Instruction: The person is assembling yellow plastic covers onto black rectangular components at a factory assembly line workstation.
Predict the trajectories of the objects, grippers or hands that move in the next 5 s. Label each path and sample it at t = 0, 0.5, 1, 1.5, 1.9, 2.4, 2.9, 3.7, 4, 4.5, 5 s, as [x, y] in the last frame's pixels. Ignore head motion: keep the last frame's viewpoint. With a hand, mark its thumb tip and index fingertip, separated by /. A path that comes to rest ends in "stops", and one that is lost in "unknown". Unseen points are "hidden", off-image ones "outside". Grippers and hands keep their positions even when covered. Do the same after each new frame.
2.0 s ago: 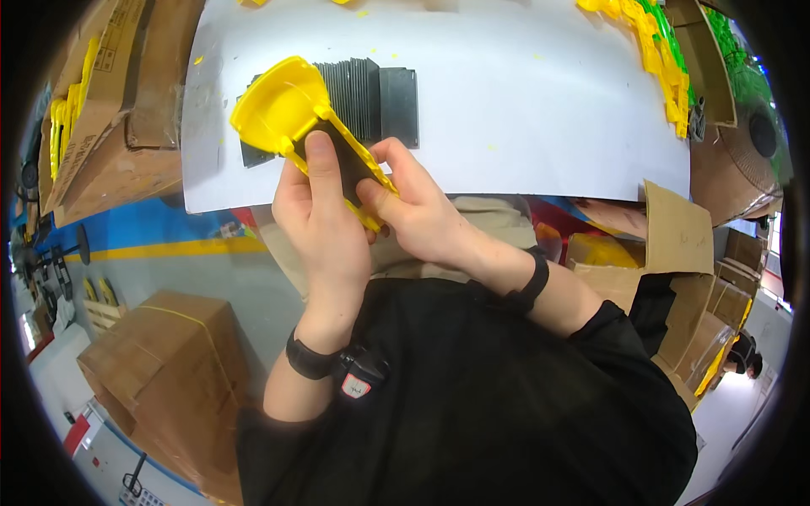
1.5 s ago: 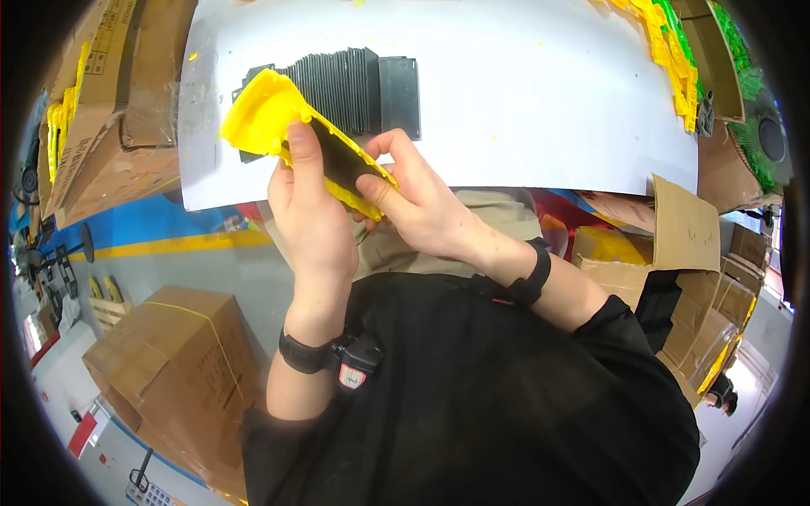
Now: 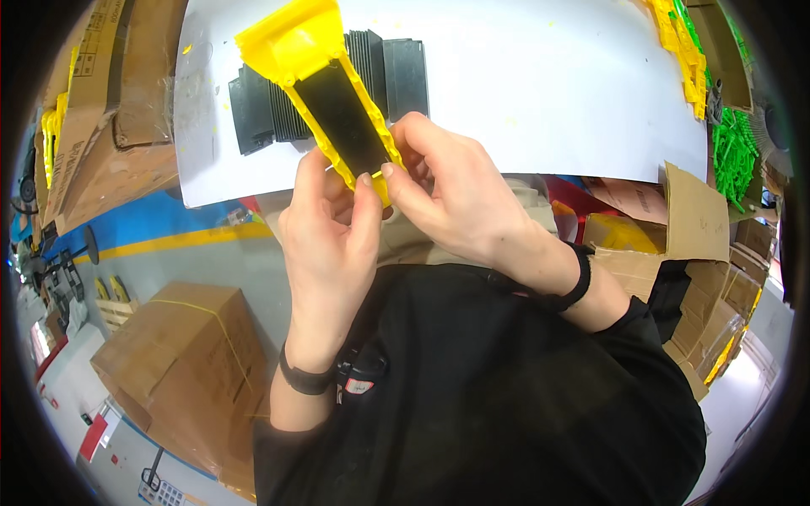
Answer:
yellow plastic cover: [323, 89] [365, 97] [340, 101] [379, 111] [369, 110] [374, 136] [390, 135] hidden [85, 101] [77, 109] [65, 123]
black rectangular plate: [342, 119] [370, 126] [355, 134] [381, 145] [377, 146] [377, 169] [386, 165] hidden [83, 100] hidden hidden
left hand: [370, 173]/[355, 144] [373, 196]/[362, 151] [379, 193]/[369, 164] [378, 191]/[377, 162] [332, 168]/[373, 131] [392, 189]/[396, 161] [387, 176]/[390, 167] [63, 97]/[49, 117] [94, 98]/[75, 121] [89, 118]/[64, 127] [72, 131]/[54, 143]
right hand: [392, 166]/[400, 154] [378, 156]/[383, 135] [402, 189]/[396, 155] [370, 125]/[362, 125] [368, 127]/[369, 124] [378, 134]/[369, 118] [377, 135]/[373, 109] [470, 91]/[472, 86] [469, 96]/[470, 92] [464, 98]/[466, 93] [443, 112]/[450, 86]

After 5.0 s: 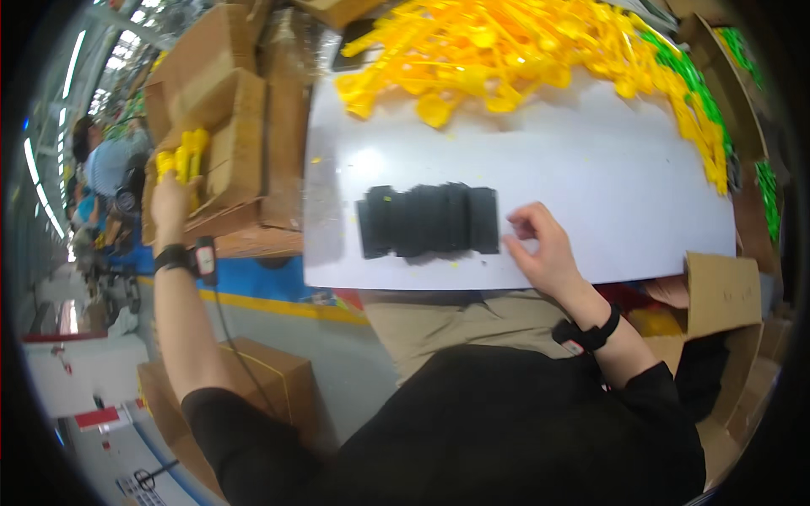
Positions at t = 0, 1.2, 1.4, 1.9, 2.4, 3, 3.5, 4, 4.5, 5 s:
yellow plastic cover: [185, 164] [208, 151] stops
yellow plastic cover: hidden [491, 86] [481, 71] [559, 147] [476, 236] [478, 233] [477, 241] [476, 244] [465, 246] [444, 247]
black rectangular plate: hidden [448, 286] [445, 298] [478, 304] [491, 262] [494, 257] [489, 264] [490, 269] [478, 272] [464, 268]
left hand: [196, 177]/[174, 176] [453, 282]/[460, 276] [445, 286]/[451, 279] [475, 293]/[472, 281] [490, 248]/[483, 228] [491, 245]/[494, 241] [483, 237]/[487, 224] [480, 236]/[490, 232] [473, 253]/[469, 237] [436, 247]/[466, 252]
right hand: [510, 241]/[515, 222] [501, 94]/[507, 89] [503, 57]/[493, 58] [551, 209]/[558, 181] [500, 282]/[500, 253] [495, 280]/[510, 231] [482, 279]/[493, 221] [481, 292]/[499, 223] [481, 294]/[478, 251] [476, 286]/[481, 270]

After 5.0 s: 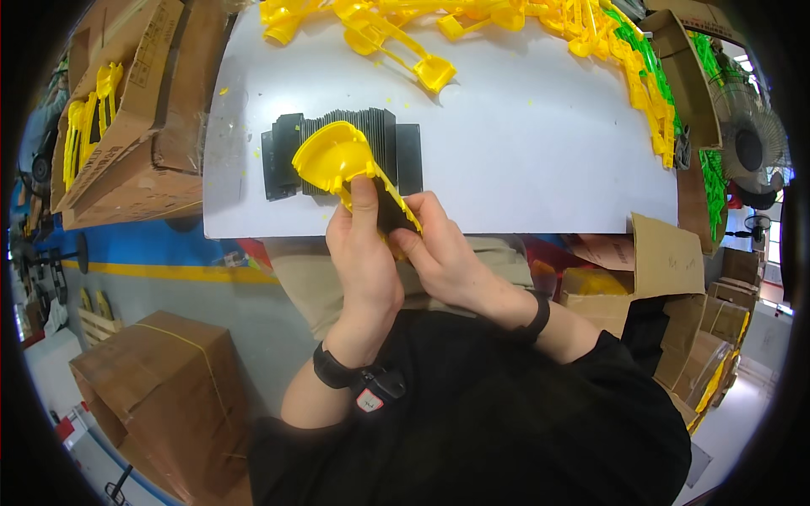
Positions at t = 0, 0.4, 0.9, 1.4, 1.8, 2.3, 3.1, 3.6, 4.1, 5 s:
yellow plastic cover: [358, 183] [361, 180] [365, 175] [359, 176] [387, 156] [366, 152] [403, 158] [79, 105] [103, 105] hidden
black rectangular plate: [382, 207] [386, 202] [383, 197] [383, 198] [395, 174] [378, 177] [401, 181] [80, 123] hidden hidden
yellow plastic cover: [399, 51] [399, 51] [399, 51] [399, 51] [399, 51] [399, 51] [399, 51] [399, 51] [399, 51] [342, 226]
left hand: [349, 179]/[385, 188] [354, 173]/[383, 183] [358, 168]/[384, 192] [345, 163]/[380, 182] [399, 205]/[393, 194] [393, 226]/[387, 198] [406, 207]/[394, 188] [70, 115]/[80, 111] [108, 82]/[97, 96] [361, 238]/[360, 215]
right hand: [398, 230]/[402, 212] [396, 223]/[399, 206] [395, 213]/[398, 208] [395, 220]/[402, 213] [411, 207]/[406, 203] [412, 223]/[419, 211] [411, 162]/[381, 160] [482, 155]/[484, 148] [453, 141]/[468, 110] [420, 195]/[414, 113]

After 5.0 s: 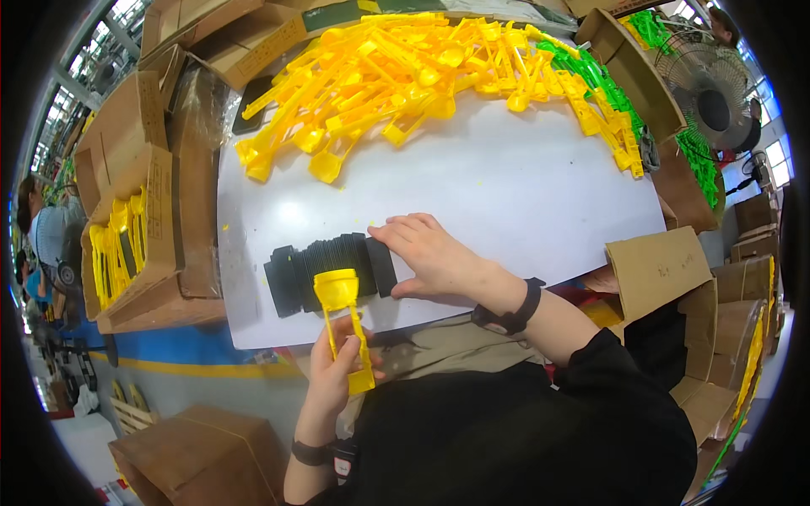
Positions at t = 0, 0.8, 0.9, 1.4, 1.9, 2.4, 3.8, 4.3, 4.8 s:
yellow plastic cover: [344, 326] [359, 284] [354, 284] [362, 279] [362, 283] [364, 286] [345, 280] [347, 277] [351, 272]
black rectangular plate: [381, 266] [365, 315] [362, 314] [371, 307] [373, 312] [374, 311] [356, 306] [355, 300] [361, 299]
left hand: [356, 337]/[355, 317] [360, 300]/[367, 290] [356, 297]/[362, 288] [349, 288]/[353, 278] [353, 287]/[358, 278] [354, 289]/[357, 277] [336, 294]/[328, 280] [354, 294]/[356, 289] [341, 292]/[359, 291]
right hand: [401, 291]/[378, 225] [391, 323]/[379, 284] [386, 321]/[376, 285] [373, 323]/[372, 293] [358, 335]/[355, 266] [366, 330]/[360, 270] [377, 321]/[372, 309] [380, 320]/[384, 306] [379, 316]/[380, 306]

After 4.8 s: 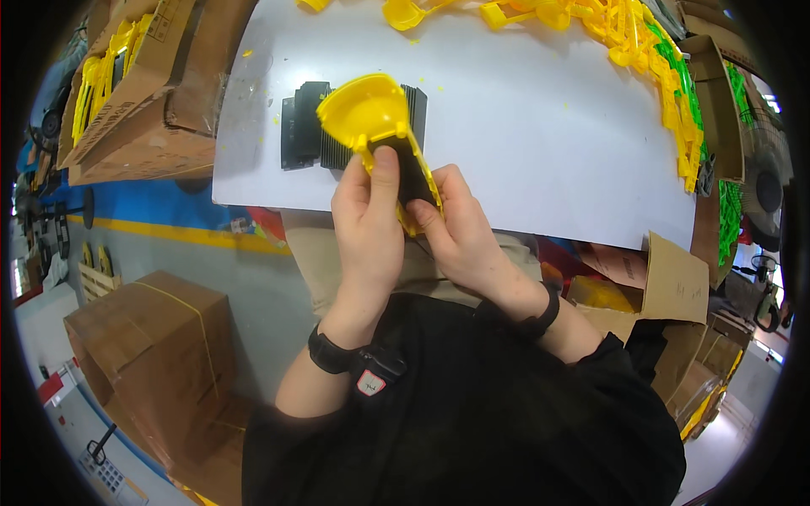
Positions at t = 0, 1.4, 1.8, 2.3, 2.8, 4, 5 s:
yellow plastic cover: [383, 145] [390, 141] [391, 129] [386, 123] [402, 158] [79, 58] [127, 56]
black rectangular plate: [402, 172] [414, 165] [403, 154] [398, 150] [399, 184] hidden hidden
left hand: [388, 152]/[406, 161] [383, 138]/[410, 157] [404, 165]/[398, 156] [408, 200]/[393, 159] [379, 183]/[418, 184] [76, 56]/[98, 60] [148, 60]/[124, 56]
right hand: [415, 202]/[419, 190] [423, 184]/[431, 179] [425, 195]/[428, 175] [429, 200]/[432, 178] [402, 158]/[399, 159] [487, 167]/[487, 163] [474, 175]/[480, 164]

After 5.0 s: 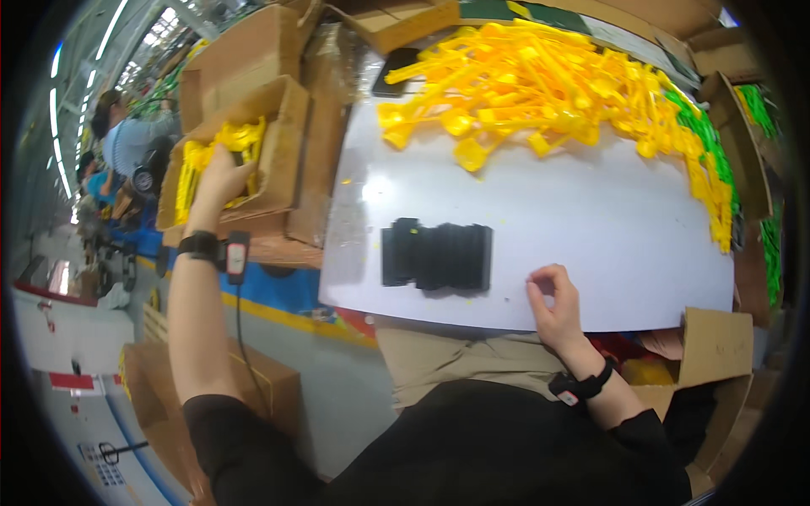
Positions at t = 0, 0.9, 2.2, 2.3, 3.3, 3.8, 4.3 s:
yellow plastic cover: hidden hidden [545, 66] [554, 57] [434, 329] [443, 308] [457, 305]
black rectangular plate: hidden [490, 256] [490, 256] [490, 256] [491, 255] [488, 302] [462, 324]
left hand: [256, 161]/[230, 150] [242, 162]/[227, 146] [427, 363]/[428, 339] [428, 363]/[428, 340] [443, 347]/[456, 320] [451, 323]/[450, 300] [460, 310]/[462, 302]
right hand: [532, 286]/[537, 277] [551, 299]/[537, 307] [545, 90]/[550, 72] [549, 80]/[556, 63] [497, 295]/[497, 220] [503, 332]/[491, 278] [489, 349]/[469, 315]

